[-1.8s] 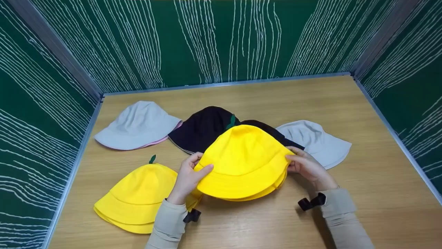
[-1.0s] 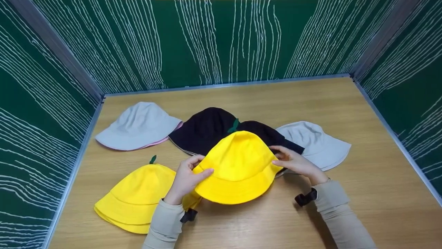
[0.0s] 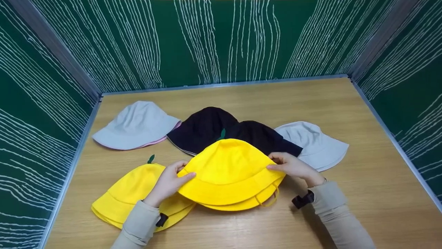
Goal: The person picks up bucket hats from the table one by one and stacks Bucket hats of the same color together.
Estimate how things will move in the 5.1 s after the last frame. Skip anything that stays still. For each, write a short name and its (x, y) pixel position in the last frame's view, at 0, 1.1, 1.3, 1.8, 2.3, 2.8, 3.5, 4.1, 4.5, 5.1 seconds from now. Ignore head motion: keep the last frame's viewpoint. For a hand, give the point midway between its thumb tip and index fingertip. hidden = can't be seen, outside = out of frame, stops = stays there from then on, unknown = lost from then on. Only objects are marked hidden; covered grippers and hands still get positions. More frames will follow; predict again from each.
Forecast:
yellow bucket hat with green sprout: (230, 174) (171, 184) (161, 187) (146, 195) (147, 197) (143, 197) stops
left hand: (203, 168) (136, 177) (127, 181) (110, 191) (113, 195) unknown
right hand: (274, 165) (217, 171) (209, 173) (190, 182) (193, 186) (191, 189) (197, 191) (203, 183) (211, 180) (228, 172)

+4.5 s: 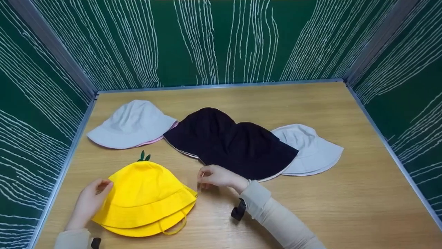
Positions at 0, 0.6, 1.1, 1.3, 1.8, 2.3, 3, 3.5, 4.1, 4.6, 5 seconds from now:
left hand: (121, 181) (146, 185) (178, 181) (187, 183) (210, 181) (214, 167) (210, 166) stops
right hand: (207, 181) (224, 173) (252, 165) (267, 164) (288, 161) (289, 162) (306, 142) (296, 136) (287, 143) stops

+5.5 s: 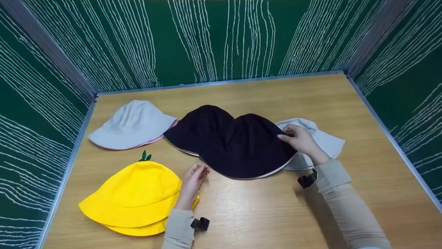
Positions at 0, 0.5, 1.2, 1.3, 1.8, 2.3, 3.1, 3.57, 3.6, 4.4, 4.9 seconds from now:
black bucket hat: (249, 147) (254, 146) (259, 171) (258, 172) (254, 172) (249, 169) (250, 179) (250, 181) (250, 180) (256, 181) (257, 180)
left hand: (214, 165) (222, 166) (232, 166) (236, 169) (233, 173) (220, 168) (221, 176) (220, 179) (220, 179) (224, 181) (224, 181)
right hand: (290, 134) (292, 131) (289, 144) (290, 145) (295, 144) (296, 151) (293, 167) (293, 170) (293, 170) (297, 170) (298, 171)

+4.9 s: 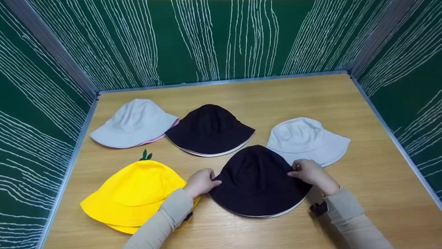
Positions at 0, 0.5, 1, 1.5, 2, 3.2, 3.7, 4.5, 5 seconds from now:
left hand: (225, 181) (225, 181) (222, 178) (207, 181) (204, 187) (204, 185) (205, 184) (206, 184) (203, 170)
right hand: (299, 172) (301, 172) (301, 172) (300, 171) (288, 153) (253, 131) (252, 131) (247, 121) (246, 113)

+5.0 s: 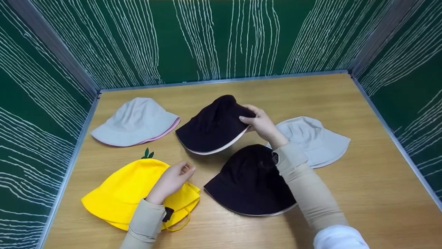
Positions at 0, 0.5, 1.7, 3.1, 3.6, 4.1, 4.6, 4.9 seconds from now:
black bucket hat: (216, 126) (229, 137) (229, 162) (241, 172) (256, 176) (261, 177) stops
left hand: (203, 168) (199, 149) (201, 146) (223, 162) (231, 164) (232, 173) stops
right hand: (247, 112) (251, 111) (272, 137) (276, 153) (296, 158) (296, 164) (302, 163) (302, 165)

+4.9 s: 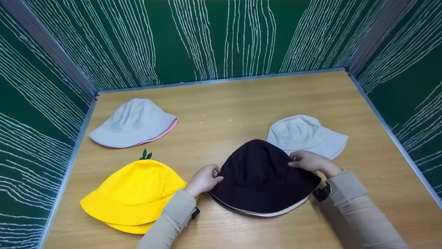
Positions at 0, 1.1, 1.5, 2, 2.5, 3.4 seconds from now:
left hand: (230, 175) (229, 176) (230, 171) (220, 175) (207, 180) (206, 181)
right hand: (300, 163) (299, 162) (296, 159) (290, 168) (291, 166) unknown

